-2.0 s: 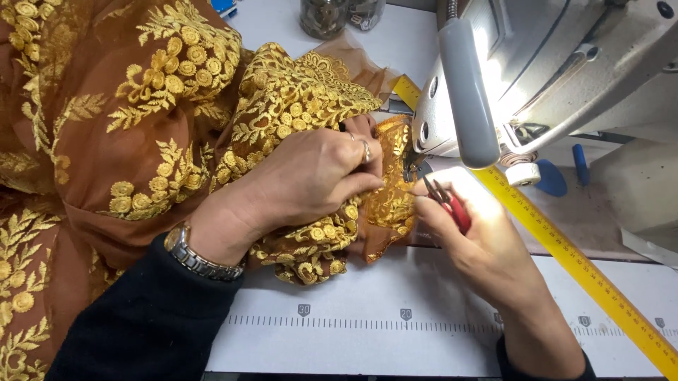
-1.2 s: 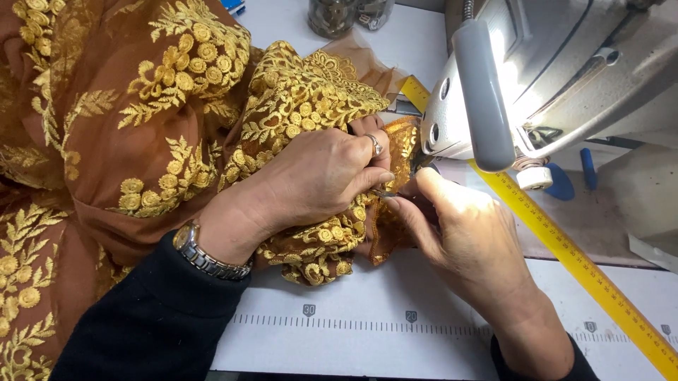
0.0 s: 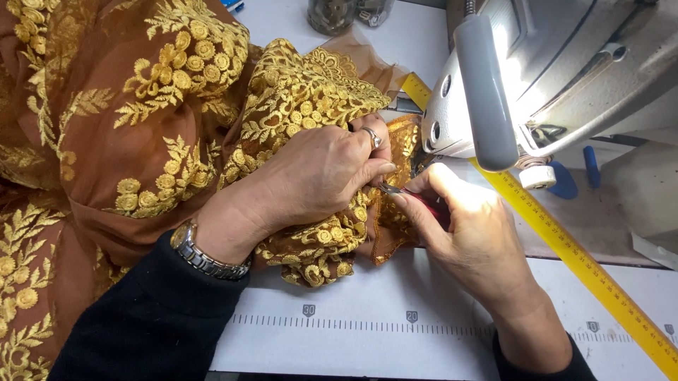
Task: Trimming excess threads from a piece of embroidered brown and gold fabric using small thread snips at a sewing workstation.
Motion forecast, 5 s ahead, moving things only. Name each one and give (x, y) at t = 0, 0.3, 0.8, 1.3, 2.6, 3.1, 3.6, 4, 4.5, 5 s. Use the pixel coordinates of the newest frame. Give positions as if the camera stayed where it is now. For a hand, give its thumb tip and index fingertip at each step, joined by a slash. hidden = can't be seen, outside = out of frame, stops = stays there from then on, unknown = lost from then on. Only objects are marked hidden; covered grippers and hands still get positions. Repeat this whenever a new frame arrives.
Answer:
red thread snips: (420, 200) (422, 201) (518, 239) (514, 243) outside outside outside (568, 249) outside outside
brown and gold embroidered fabric: (185, 141) (185, 142) (186, 142) (193, 138) (343, 199) (343, 199) (335, 194) (267, 119) (228, 176) (209, 194)
left hand: (386, 167)/(369, 167) (387, 167)/(367, 170) (409, 169)/(389, 173) (424, 184)/(404, 184) unknown
right hand: (400, 201)/(421, 210) (395, 199)/(418, 209) (459, 206)/(472, 203) (422, 220)/(465, 262) outside outside outside (538, 252)/(543, 218) (432, 335)/(418, 279) (390, 317)/(393, 281)

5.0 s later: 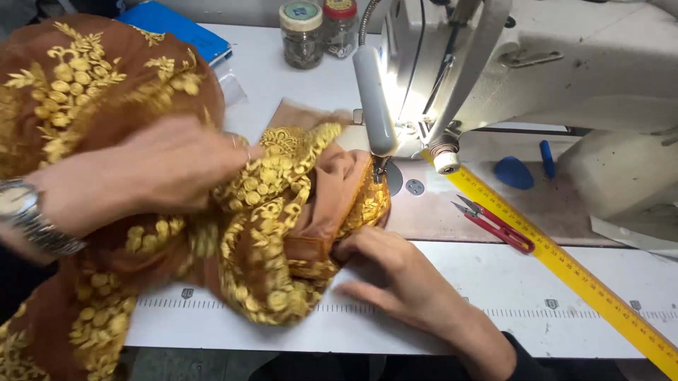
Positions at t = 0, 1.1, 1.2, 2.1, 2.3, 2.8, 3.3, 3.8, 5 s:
brown and gold embroidered fabric: (180, 196) (162, 166) (167, 165) (164, 154) (174, 163) (184, 170) (187, 169) (197, 171) (198, 181)
left hand: (198, 175)/(262, 157) (286, 208)/(330, 196) (341, 280)/(349, 267) (355, 229)/(349, 235) (343, 296)/(331, 297) (366, 264)/(322, 271) (323, 198)/(320, 205) (340, 224)/(336, 232) (349, 237)/(332, 253)
right hand: (333, 291)/(338, 262) (367, 236)/(367, 233) (367, 238)/(366, 234) (275, 336)/(271, 267) (276, 338)/(254, 295) (356, 286)/(359, 231) (361, 279)/(361, 274) (376, 277)/(374, 280) (390, 243)/(384, 238)

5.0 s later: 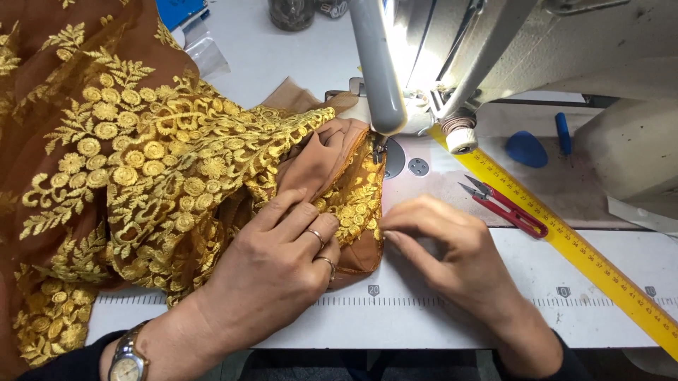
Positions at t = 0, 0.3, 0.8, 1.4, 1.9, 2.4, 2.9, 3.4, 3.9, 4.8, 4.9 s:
brown and gold embroidered fabric: (159, 169) (154, 168) (159, 177) (158, 184) (144, 190) (140, 194) (146, 192) (143, 187) (137, 185) (152, 172) (153, 170)
left hand: (340, 232)/(322, 249) (342, 230)/(327, 242) (348, 244)/(341, 250) (352, 259)/(332, 267) (334, 241)/(327, 250) (359, 266)/(346, 249) (349, 281)/(345, 261) (304, 267)/(310, 262) (328, 238)/(321, 244) (333, 171)/(315, 198) (335, 173)/(315, 197)
right hand: (387, 236)/(381, 230) (357, 249)/(351, 218) (380, 244)/(378, 234) (382, 300)/(392, 306) (429, 264)/(434, 264) (441, 252)/(452, 262) outside (358, 236)/(351, 231) (357, 222)/(353, 219) (364, 183)/(367, 187) (362, 182)/(367, 184)

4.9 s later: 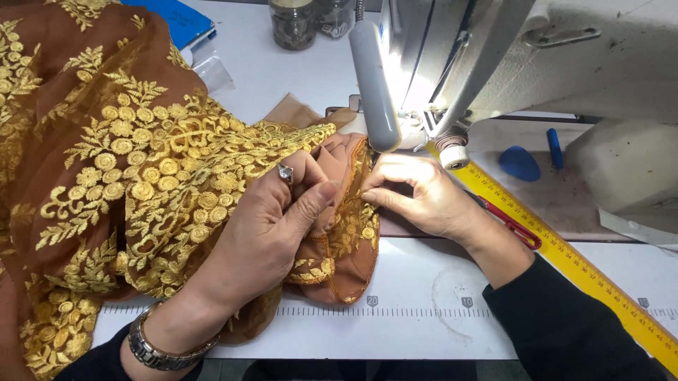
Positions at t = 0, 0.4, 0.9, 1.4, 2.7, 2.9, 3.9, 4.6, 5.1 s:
left hand: (335, 185)/(316, 208) (363, 218)/(360, 196) (351, 197)/(351, 206) (345, 192)/(344, 204) (347, 194)/(334, 214) (347, 194)/(336, 211) (339, 197)/(336, 206) (339, 195)/(334, 208) (338, 198)/(332, 212)
right hand: (361, 194)/(365, 195) (364, 198)/(363, 202) (373, 197)/(365, 194) (378, 192)/(372, 189) (381, 201)/(368, 194) (372, 200)/(367, 201) (379, 196)/(374, 197) (384, 209)/(362, 181) (372, 195)/(376, 205)

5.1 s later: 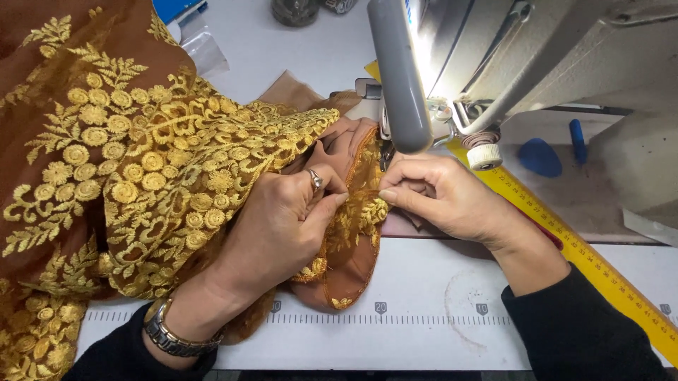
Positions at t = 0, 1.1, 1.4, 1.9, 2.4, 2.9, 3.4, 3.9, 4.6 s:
brown and gold embroidered fabric: (156, 180) (156, 180) (156, 180) (156, 180) (151, 180) (154, 183) (157, 183) (166, 177) (169, 184)
left hand: (345, 197)/(338, 213) (339, 187)/(336, 208) (334, 186)/(339, 197) (339, 188)/(342, 197) (343, 188)/(325, 217) (368, 138)/(369, 180) (362, 181)/(309, 210) (349, 177)/(298, 203) (329, 178)/(305, 208)
right hand: (382, 192)/(385, 203) (394, 190)/(386, 187) (395, 188)/(388, 191) (374, 191)/(367, 197) (387, 188)/(386, 193) (379, 190)/(378, 197) (403, 170)/(373, 180) (388, 192)/(372, 184) (387, 187)/(374, 184)

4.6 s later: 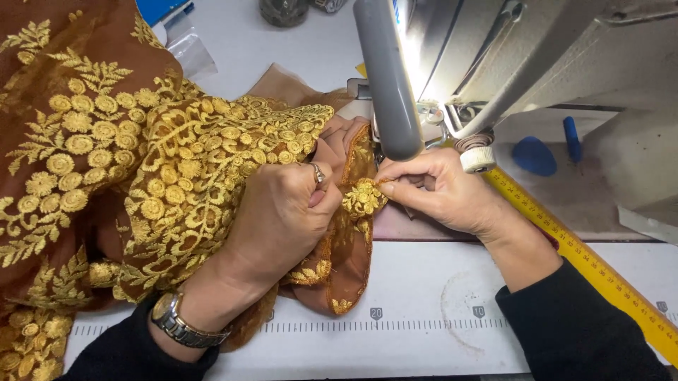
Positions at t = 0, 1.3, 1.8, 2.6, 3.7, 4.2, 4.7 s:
left hand: (322, 181)/(298, 212) (346, 170)/(300, 210) (331, 185)/(305, 219) (339, 183)/(300, 215) (327, 179)/(287, 214) (350, 153)/(331, 192) (315, 204)/(326, 228)
right hand: (381, 188)/(368, 186) (384, 203)/(364, 183) (379, 196)/(368, 193) (367, 207)/(356, 195) (386, 203)/(365, 167) (388, 191)/(375, 178) (386, 190)/(376, 178)

